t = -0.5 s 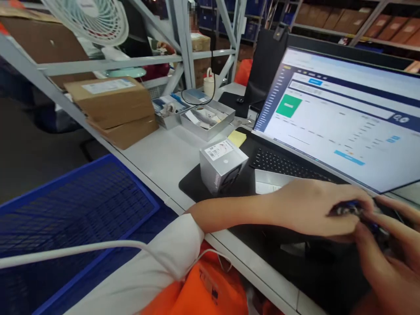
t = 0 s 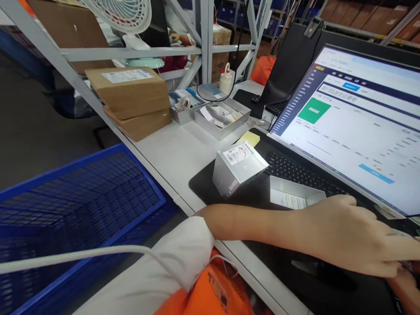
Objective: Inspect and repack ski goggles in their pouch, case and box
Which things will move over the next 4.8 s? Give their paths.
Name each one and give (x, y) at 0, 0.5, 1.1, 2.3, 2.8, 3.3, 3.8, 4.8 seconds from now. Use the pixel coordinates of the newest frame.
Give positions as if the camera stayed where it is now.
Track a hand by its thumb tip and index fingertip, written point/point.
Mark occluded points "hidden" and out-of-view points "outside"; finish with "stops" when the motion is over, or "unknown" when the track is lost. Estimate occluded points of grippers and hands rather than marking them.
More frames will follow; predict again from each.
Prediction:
grey pouch with blue drawstring: (410, 256) (411, 261) (367, 265) (391, 270) (336, 257) (341, 273) stops
white translucent sleeve: hidden hidden hidden outside outside outside (377, 201) outside
yellow goggles with blue reflective lens: hidden hidden hidden hidden hidden hidden (380, 202) outside
left hand: (396, 256)/(391, 269) (388, 242)/(371, 243) (342, 260)/(330, 256) (332, 231)/(327, 232) (313, 266)/(311, 273) (363, 281)/(392, 278) (331, 199)/(332, 183) (356, 200)/(343, 198)

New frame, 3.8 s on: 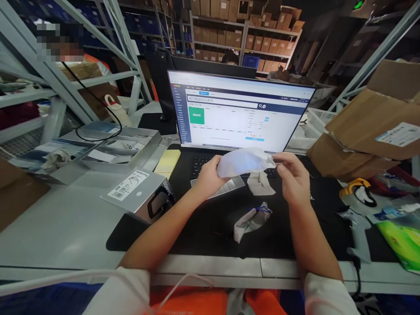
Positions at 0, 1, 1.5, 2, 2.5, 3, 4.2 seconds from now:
white translucent sleeve: (244, 162) (267, 161) (248, 165) (242, 175) (238, 172) (228, 176) (234, 179)
yellow goggles with blue reflective lens: (245, 162) (271, 161) (299, 168) (281, 166) (266, 175) (259, 176) (267, 176)
left hand: (230, 175)/(227, 163) (231, 169)/(229, 172) (223, 167)/(227, 166) (230, 172)/(235, 164) (244, 186)/(238, 159) (243, 192)/(237, 165) (246, 192)/(243, 166)
right hand: (277, 163)/(271, 159) (296, 161)/(292, 160) (334, 167)/(330, 162) (304, 161)/(301, 159) (292, 171)/(287, 169) (283, 167)/(278, 165) (294, 169)/(288, 165)

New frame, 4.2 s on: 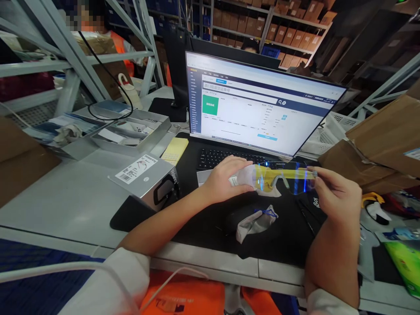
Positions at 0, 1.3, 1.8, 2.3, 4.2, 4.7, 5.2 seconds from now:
white translucent sleeve: (243, 178) (243, 177) (245, 179) (245, 179) (254, 182) (248, 186) (251, 196)
yellow goggles with blue reflective lens: (280, 179) (272, 179) (274, 180) (272, 180) hidden (265, 166) (265, 170)
left hand: (256, 192)/(255, 165) (251, 193)/(253, 165) (253, 196)/(254, 165) (254, 198)/(253, 165) (261, 196)/(260, 162) (243, 163)/(249, 164) (249, 172)/(245, 172)
right hand: (309, 175)/(303, 170) (307, 179)/(298, 173) (306, 181)/(296, 175) (301, 180)/(292, 174) unknown

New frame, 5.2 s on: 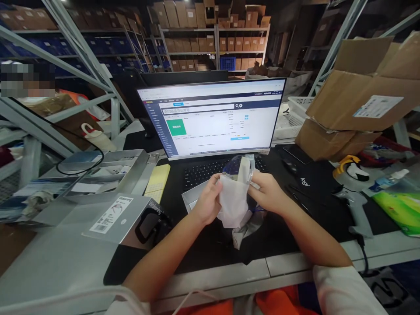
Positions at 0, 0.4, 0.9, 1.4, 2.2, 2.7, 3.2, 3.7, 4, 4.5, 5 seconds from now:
white translucent sleeve: (233, 201) (238, 197) (230, 197) (228, 198) (224, 205) (228, 191) (221, 192) (222, 221) (225, 224) (222, 219) (221, 218)
yellow goggles with blue reflective lens: (239, 171) (227, 184) (229, 178) (229, 180) (224, 184) (229, 190) (222, 191) (220, 222) (223, 226) (221, 220) (220, 219)
black computer mouse: (291, 166) (291, 166) (291, 166) (291, 166) (291, 166) (291, 166) (288, 151) (288, 162) stops
left hand: (223, 180)/(224, 180) (226, 194)/(231, 188) (219, 188)/(220, 188) (218, 189)/(218, 190) (219, 191)/(215, 195) (236, 209)/(224, 167) (226, 203)/(217, 186) (214, 230)/(215, 209) (213, 234)/(214, 209) (215, 238)/(210, 206) (210, 239)/(210, 208)
right hand: (241, 183)/(242, 191) (245, 186)/(238, 192) (240, 177)/(236, 182) (240, 180)/(235, 186) (240, 183)/(232, 187) (241, 179)/(235, 180) (280, 149)/(280, 147) (285, 165)/(287, 157) stops

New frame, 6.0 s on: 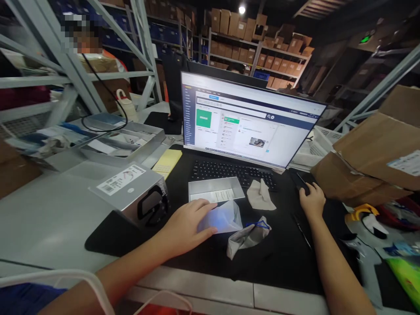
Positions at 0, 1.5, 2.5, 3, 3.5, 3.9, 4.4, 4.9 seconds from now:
white translucent sleeve: (222, 218) (214, 214) stops
open silver box tray: (216, 190) (229, 174) (39, 224) stops
black computer mouse: (303, 186) (303, 195) stops
left hand: (213, 227)/(217, 206) (217, 193)/(204, 203) (118, 254)/(121, 253) (221, 176)/(215, 171) (216, 179)/(211, 171) stops
right hand: (302, 188)/(304, 182) (253, 162)/(252, 177) (229, 180)/(228, 175) (228, 177)/(226, 172) (226, 178)/(225, 172) (226, 179)/(225, 179) (228, 180)/(226, 177) (225, 181)/(223, 175)

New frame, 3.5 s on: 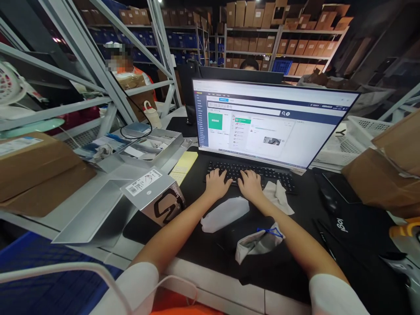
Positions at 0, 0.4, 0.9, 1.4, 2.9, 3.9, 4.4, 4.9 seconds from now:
right hand: (239, 178)/(239, 172) (240, 180)/(239, 179) (242, 181)/(240, 177) (238, 181)/(237, 175) (240, 180)/(239, 172) (242, 177)/(245, 169) (246, 175)/(253, 168) (244, 178)/(245, 172)

